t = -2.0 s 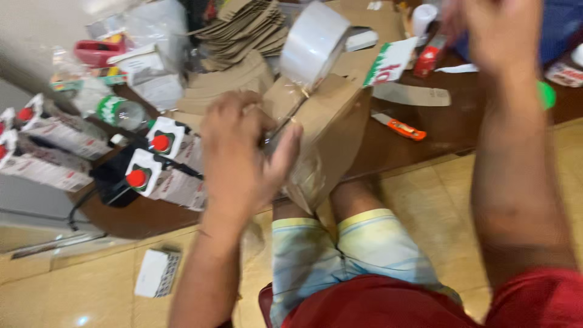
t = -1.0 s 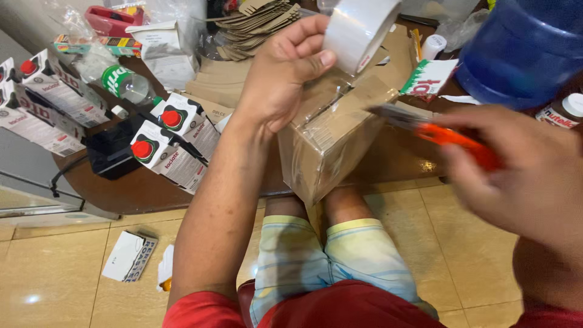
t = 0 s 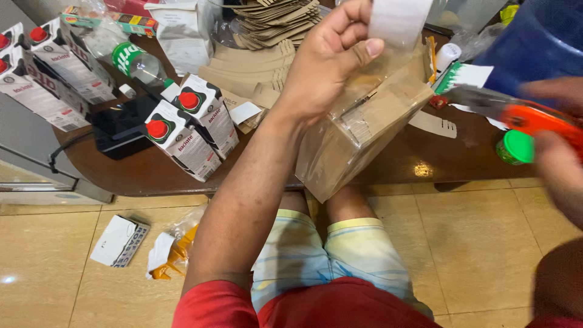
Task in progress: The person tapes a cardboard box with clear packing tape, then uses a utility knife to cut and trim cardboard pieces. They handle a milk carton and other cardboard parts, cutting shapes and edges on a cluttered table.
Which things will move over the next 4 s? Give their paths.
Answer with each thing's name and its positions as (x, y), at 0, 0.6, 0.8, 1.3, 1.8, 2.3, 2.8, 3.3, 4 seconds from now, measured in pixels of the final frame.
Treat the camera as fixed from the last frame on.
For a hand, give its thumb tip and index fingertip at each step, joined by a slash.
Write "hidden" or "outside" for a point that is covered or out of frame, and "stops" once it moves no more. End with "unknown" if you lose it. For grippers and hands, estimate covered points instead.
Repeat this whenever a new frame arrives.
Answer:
roll of clear packing tape: (399, 20) (325, 2) (282, 5) (241, 147) (282, 151) stops
orange utility knife: (519, 114) (422, 138) (431, 135) stops
taped brown cardboard box: (360, 128) (360, 128) (360, 128) (360, 128) (360, 128) (389, 111) (349, 100) (380, 193) (375, 163)
left hand: (380, 43)/(382, 26) (321, 27)/(302, 1) (278, 32)/(247, 5) (248, 170)/(227, 135) (279, 147)/(285, 122) (361, 169)/(365, 120) (278, 121)/(260, 93) (297, 180)/(284, 144) (292, 110)/(295, 110)
right hand: (532, 132)/(533, 102) (411, 139)/(435, 123) (370, 179)/(405, 150) (352, 227)/(378, 195) (362, 216)/(398, 181) (352, 212)/(381, 170) (378, 198)/(385, 170) (453, 170)/(435, 159) (381, 230)/(393, 213)

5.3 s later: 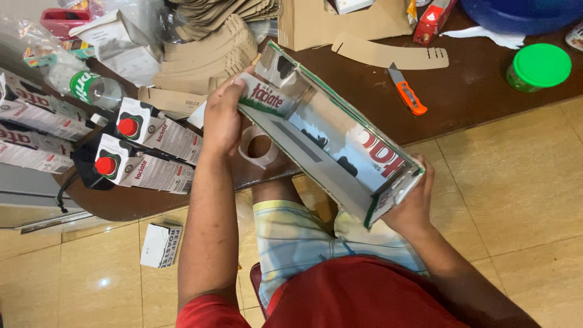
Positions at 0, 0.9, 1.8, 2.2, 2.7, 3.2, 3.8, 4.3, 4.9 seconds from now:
taped brown cardboard box: (328, 135) (339, 155) (321, 149) (321, 132) (344, 94) (323, 87) (345, 88) (359, 99) (491, 109)
left hand: (239, 82)/(255, 70) (186, 105)/(195, 92) (274, 122)/(278, 110) (226, 116)/(230, 101) (364, 204)/(333, 159) (328, 156)/(311, 136) (336, 164)/(313, 136) (375, 206)/(356, 187) (332, 195)/(325, 178)
right hand: (369, 195)/(389, 162) (415, 194)/(432, 159) (381, 171)/(413, 134) (383, 178)/(416, 138) (359, 181)/(414, 139) (339, 168)/(368, 127) (337, 176)/(401, 113) (361, 203)/(410, 155) (564, 187)/(551, 156)

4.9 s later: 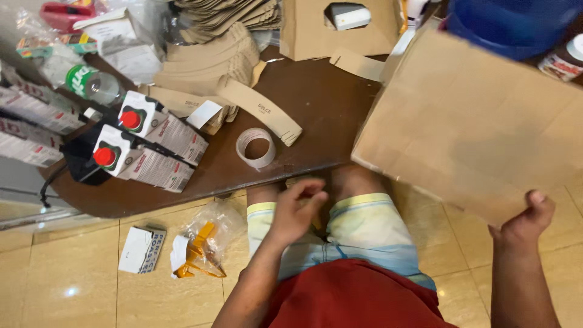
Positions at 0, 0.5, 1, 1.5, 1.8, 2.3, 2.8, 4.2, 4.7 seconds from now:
taped brown cardboard box: (469, 128) (361, 174) (320, 208) (321, 189) (320, 195) (322, 213) (323, 175) (297, 31) (290, 124)
cardboard sheet with octagonal hole: (342, 20) (342, 20) (342, 20) (342, 20) (342, 20) outside outside (513, 133) outside
left hand: (326, 197)/(320, 181) (311, 233)/(277, 168) (286, 269)/(293, 194) (296, 242)/(245, 178) (292, 257)/(248, 195) (310, 261)/(295, 238) (302, 233)/(261, 197) (324, 102)/(267, 93) (316, 116)/(264, 104)
right hand: (532, 197)/(521, 170) (418, 200)/(410, 193) (412, 172)/(408, 157) (406, 146)/(394, 127) (374, 84)/(376, 76) (329, 49)/(328, 22) (391, 25)/(397, 1) (497, 169)/(488, 165) (492, 39)/(486, 18)

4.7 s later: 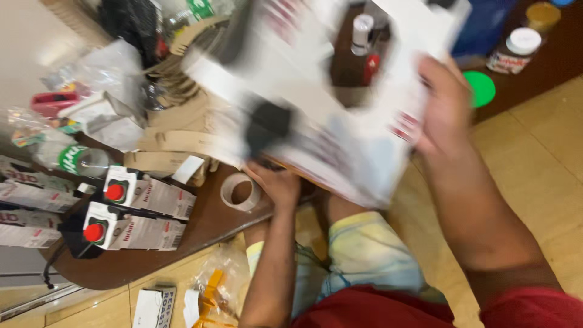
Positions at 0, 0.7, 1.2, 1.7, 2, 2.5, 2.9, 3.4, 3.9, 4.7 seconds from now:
orange utility knife: (363, 123) (363, 123) (363, 123) (363, 123) (363, 123) (363, 123) (363, 123) (363, 123) (363, 123) (473, 124)
taped brown cardboard box: (269, 164) (278, 75) (309, 149) (278, 137) (241, 69) (274, 91) (266, 87) (242, 76) (250, 75) (264, 72)
cardboard sheet with octagonal hole: (337, 77) (218, 64) (225, 54) (290, 36) (353, 71) (414, 129) (433, 139) (307, 149) (285, 146) (328, 133)
left hand: (292, 152)/(241, 151) (310, 171)/(258, 165) (305, 170)/(257, 166) (307, 160)/(254, 152) (299, 171)/(262, 156) (282, 194)/(252, 179) (286, 118)/(216, 96) (253, 94)/(229, 56) (278, 86)/(277, 85) (345, 191)/(355, 158)
right hand: (422, 69)/(413, 52) (310, 34)/(328, 30) (310, 26)/(325, 23) outside (477, 47)/(472, 41) (509, 128)/(520, 122) (514, 148)/(534, 132) (359, 167)/(357, 169) (322, 201)/(317, 179) (477, 130)/(471, 127)

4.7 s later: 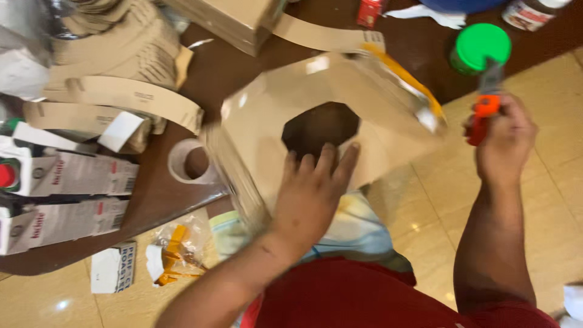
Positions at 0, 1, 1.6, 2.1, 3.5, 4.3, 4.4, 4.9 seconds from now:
orange utility knife: (486, 105) (360, 101) (357, 87) (318, 131) (355, 109) (338, 107) (330, 104) (318, 95)
cardboard sheet with octagonal hole: (321, 132) (324, 116) (316, 111) (347, 104) (329, 93) (336, 57) (336, 52) (330, 54)
left hand: (327, 182)/(344, 143) (325, 173)/(310, 131) (261, 113)/(239, 89) (264, 38)/(260, 29) (282, 115)/(262, 85) (292, 67)/(281, 26) (290, 54)/(278, 27) (287, 39)/(272, 35)
right hand: (489, 113)/(482, 108) (361, 108)/(364, 96) (340, 103)/(359, 87) (317, 139)/(321, 122) (350, 117)/(350, 104) (338, 118)/(343, 101) (333, 114)/(338, 97) (318, 106)/(321, 88)

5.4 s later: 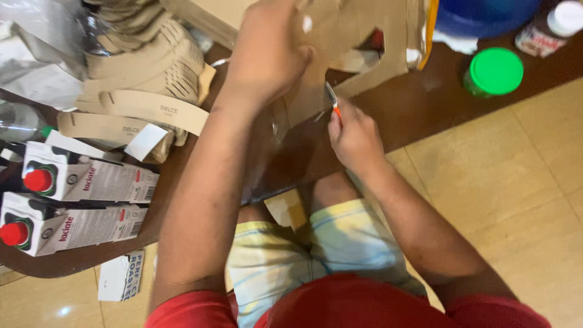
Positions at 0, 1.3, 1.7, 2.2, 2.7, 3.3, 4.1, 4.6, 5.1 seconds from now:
orange utility knife: (334, 102) (333, 116) (360, 124) (394, 156) (472, 34) (413, 122) (359, 124) (352, 121) (356, 141)
cardboard sheet with octagonal hole: (353, 50) (351, 49) (387, 32) (337, 10) (312, 165) (300, 89) (310, 101) stops
left hand: (311, 50)/(293, 7) (305, 94)/(298, 85) (324, 91)/(312, 78) (274, 76)/(254, 57) (278, 67)/(315, 7) (346, 116)/(341, 85) (337, 123)/(337, 82) stops
right hand: (335, 115)/(336, 97) (333, 125)/(337, 121) (358, 134)/(366, 117) (385, 158)/(394, 144) (406, 94)/(451, 60) (393, 109)/(409, 114) (361, 136)/(365, 115) (353, 137)/(358, 115) (359, 154)/(359, 134)

